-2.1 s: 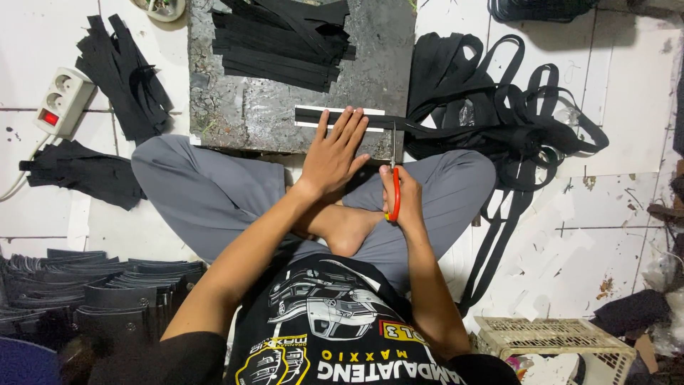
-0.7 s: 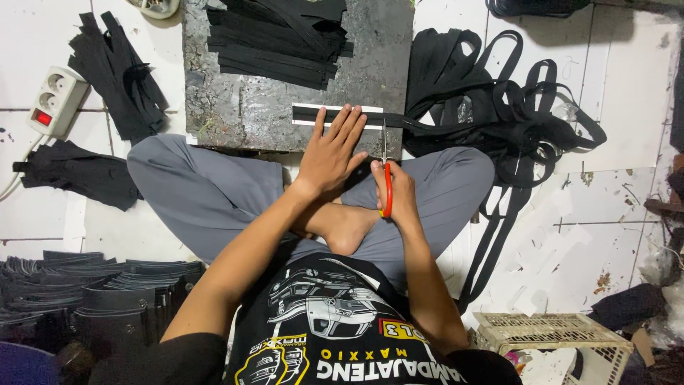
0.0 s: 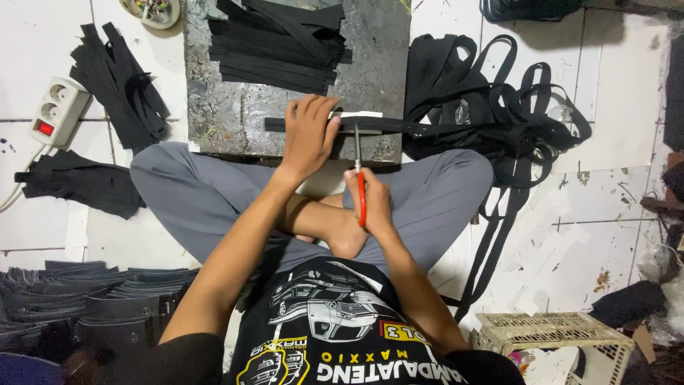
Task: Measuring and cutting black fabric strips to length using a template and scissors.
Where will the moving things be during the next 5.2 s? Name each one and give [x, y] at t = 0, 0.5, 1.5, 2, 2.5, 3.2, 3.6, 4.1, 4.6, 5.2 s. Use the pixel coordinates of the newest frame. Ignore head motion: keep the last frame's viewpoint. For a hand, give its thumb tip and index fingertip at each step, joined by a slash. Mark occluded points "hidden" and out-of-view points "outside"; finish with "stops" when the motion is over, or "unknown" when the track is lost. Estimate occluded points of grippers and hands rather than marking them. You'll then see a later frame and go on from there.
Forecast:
red and yellow handled scissors: [359, 180] [341, 170] [341, 165] [340, 164] [341, 163] [340, 162] [341, 163] [350, 180] [393, 183] [392, 178]
long black fabric strip: [363, 125] [355, 125] [354, 127] [355, 128] [357, 128] [356, 128] [356, 125] [370, 124] [376, 120] [370, 120]
left hand: [338, 120]/[335, 99] [324, 120]/[319, 121] [325, 124]/[319, 125] [326, 122]/[320, 123] [326, 123]/[320, 124] [325, 123]/[320, 124] [324, 122]/[319, 123] [314, 96]/[309, 91] [366, 155]/[366, 123] [345, 156]/[340, 122]
right hand: [349, 172]/[351, 178] [328, 165]/[331, 176] [330, 156]/[329, 173] [330, 155]/[329, 173] [332, 154]/[329, 171] [332, 151]/[328, 168] [332, 153]/[330, 170] [340, 173]/[345, 191] [385, 173]/[379, 187] [383, 166]/[377, 181]

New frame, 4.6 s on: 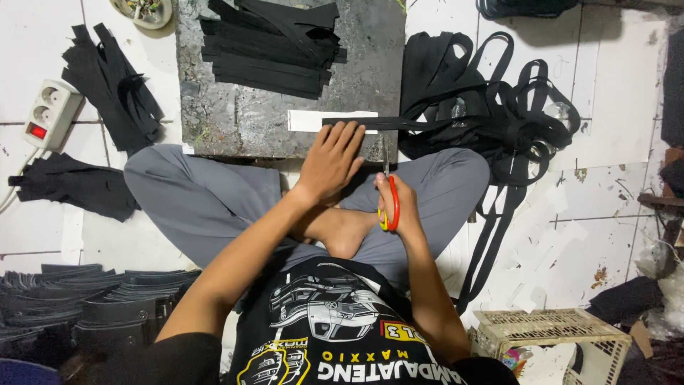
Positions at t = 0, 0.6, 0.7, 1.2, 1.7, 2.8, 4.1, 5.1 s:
red and yellow handled scissors: [389, 185] [387, 180] [388, 182] [384, 176] [381, 177] [385, 176] [348, 175] [343, 170]
long black fabric strip: [371, 123] [365, 123] [365, 123] [363, 124] [368, 124] [368, 124] [352, 122] [369, 121]
left hand: [361, 158]/[360, 126] [341, 159]/[335, 125] [339, 158]/[333, 125] [334, 158]/[328, 126] [365, 154]/[360, 116] [363, 157]/[357, 116] [330, 119]/[325, 117] [326, 125]/[322, 125]
right hand: [380, 175]/[375, 189] [378, 169]/[372, 183] [380, 172]/[373, 186] [372, 167]/[371, 181] [370, 168]/[373, 185] [372, 168]/[372, 182] [337, 170]/[339, 181] [334, 160]/[334, 175]

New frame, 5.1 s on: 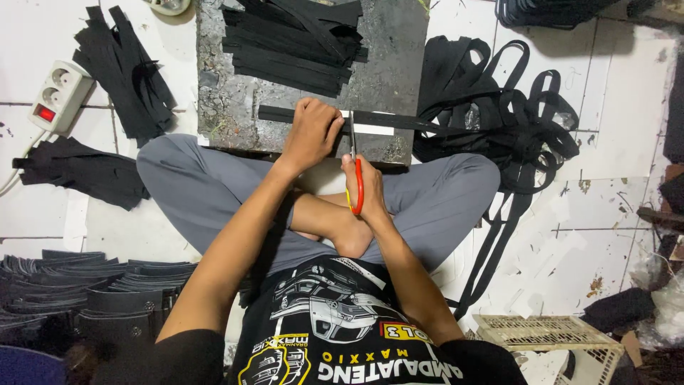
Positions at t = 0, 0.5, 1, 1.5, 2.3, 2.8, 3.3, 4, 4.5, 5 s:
red and yellow handled scissors: [356, 167] [385, 182] [394, 178] [393, 176] [394, 177] [399, 175] [399, 175] [394, 173] [395, 173] [382, 175]
short black fabric strip: [293, 115] [279, 105] [302, 99] stops
left hand: [342, 121]/[337, 120] [327, 92]/[331, 68] [366, 155]/[365, 118] [340, 156]/[338, 119] [371, 156]/[369, 118] [370, 157]/[368, 119] [370, 157]/[370, 120] [370, 158]/[370, 121] [370, 158]/[370, 121] [362, 135]/[358, 105]
right hand: [348, 157]/[346, 171] [374, 173]/[374, 189] [386, 167]/[379, 180] [384, 165]/[379, 180] [383, 166]/[384, 185] [388, 166]/[387, 185] [386, 165]/[384, 177] [383, 165]/[380, 176] [384, 164]/[381, 177] [372, 166]/[375, 178]

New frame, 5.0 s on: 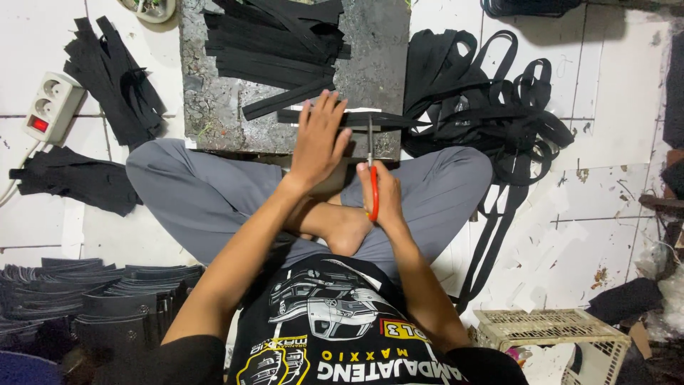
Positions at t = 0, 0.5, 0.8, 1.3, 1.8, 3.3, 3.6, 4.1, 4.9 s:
red and yellow handled scissors: [372, 172] [351, 166] [351, 165] [362, 173] [377, 175] [386, 177] [389, 177] [392, 176] [387, 172]
long black fabric strip: [363, 119] [362, 124] [362, 124] [379, 116] [379, 116] [378, 123] stops
short black fabric strip: [287, 99] [287, 99] [287, 99] [268, 106] [274, 85] [288, 79] stops
short black fabric strip: hidden hidden hidden [268, 98] [291, 77] stops
left hand: [350, 133]/[345, 103] [335, 123]/[330, 125] [336, 123]/[330, 124] [322, 109]/[317, 105] [326, 107]/[337, 87] [371, 158]/[368, 120] stops
right hand: [361, 163]/[365, 176] [339, 160]/[342, 175] [341, 160]/[343, 175] [352, 166]/[355, 182] [365, 169]/[364, 177] [377, 167]/[378, 189] [380, 166]/[379, 186] [382, 166]/[381, 185] [375, 162]/[372, 174]

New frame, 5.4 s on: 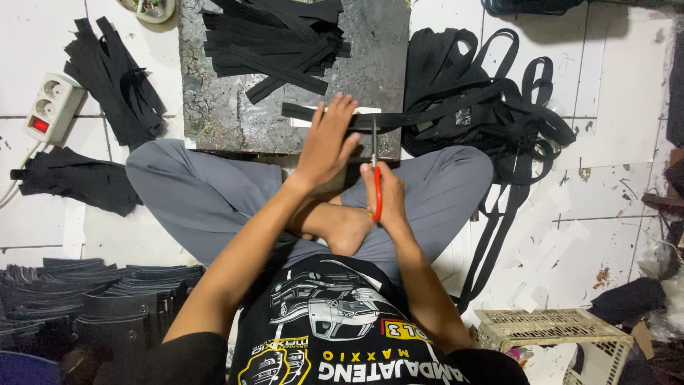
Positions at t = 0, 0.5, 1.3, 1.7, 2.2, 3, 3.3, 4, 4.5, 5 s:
red and yellow handled scissors: [376, 173] [347, 168] [347, 166] [348, 171] [379, 183] [366, 188] [362, 188] [365, 187] [394, 181] [389, 178]
short black fabric strip: hidden hidden hidden [283, 132] [283, 83] [285, 65] [287, 69] [286, 68] hidden hidden
left hand: [360, 139]/[355, 104] [331, 127]/[327, 125] [330, 131]/[324, 130] [328, 127]/[323, 125] [314, 82]/[307, 73] [307, 109]/[296, 73] [303, 120]/[302, 93] [309, 110]/[292, 75] [368, 160]/[366, 124] [340, 163]/[342, 131]
right hand: [365, 165]/[369, 178] [335, 164]/[337, 176] [337, 161]/[339, 177] [337, 165]/[343, 178] [367, 177]/[367, 183] [354, 186]/[353, 189] [349, 187]/[350, 190] [350, 187]/[352, 189] [384, 172]/[378, 183] [378, 169]/[373, 180]

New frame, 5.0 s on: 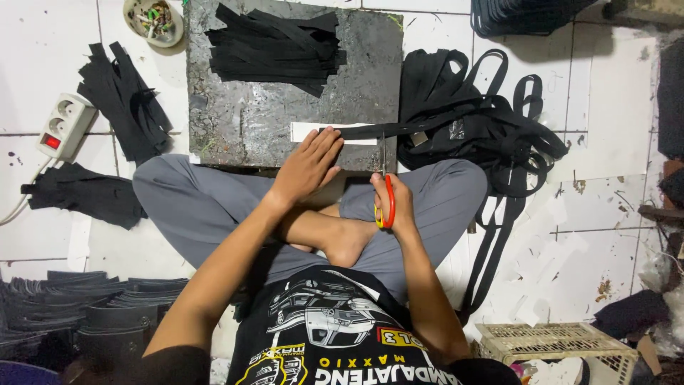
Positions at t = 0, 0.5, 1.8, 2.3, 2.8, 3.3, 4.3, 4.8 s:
red and yellow handled scissors: [386, 183] [389, 182] [383, 183] [382, 183] [385, 182] [385, 181] [380, 181] [347, 182]
long black fabric strip: [370, 132] [363, 134] [371, 134] [370, 133] [371, 132] [371, 132] [368, 132] [355, 134]
left hand: [338, 169]/[339, 138] [314, 164]/[316, 140] [361, 168]/[360, 134] [360, 167]/[360, 133] [361, 166]/[361, 131] [362, 165]/[360, 131] [360, 161]/[357, 126] [332, 132]/[328, 131]
right hand: [375, 175]/[371, 185] [378, 173]/[373, 186] [371, 176]/[370, 187] [370, 175]/[370, 187] [372, 174]/[371, 185] [373, 173]/[372, 185] [369, 173]/[370, 189] [335, 175]/[339, 192]

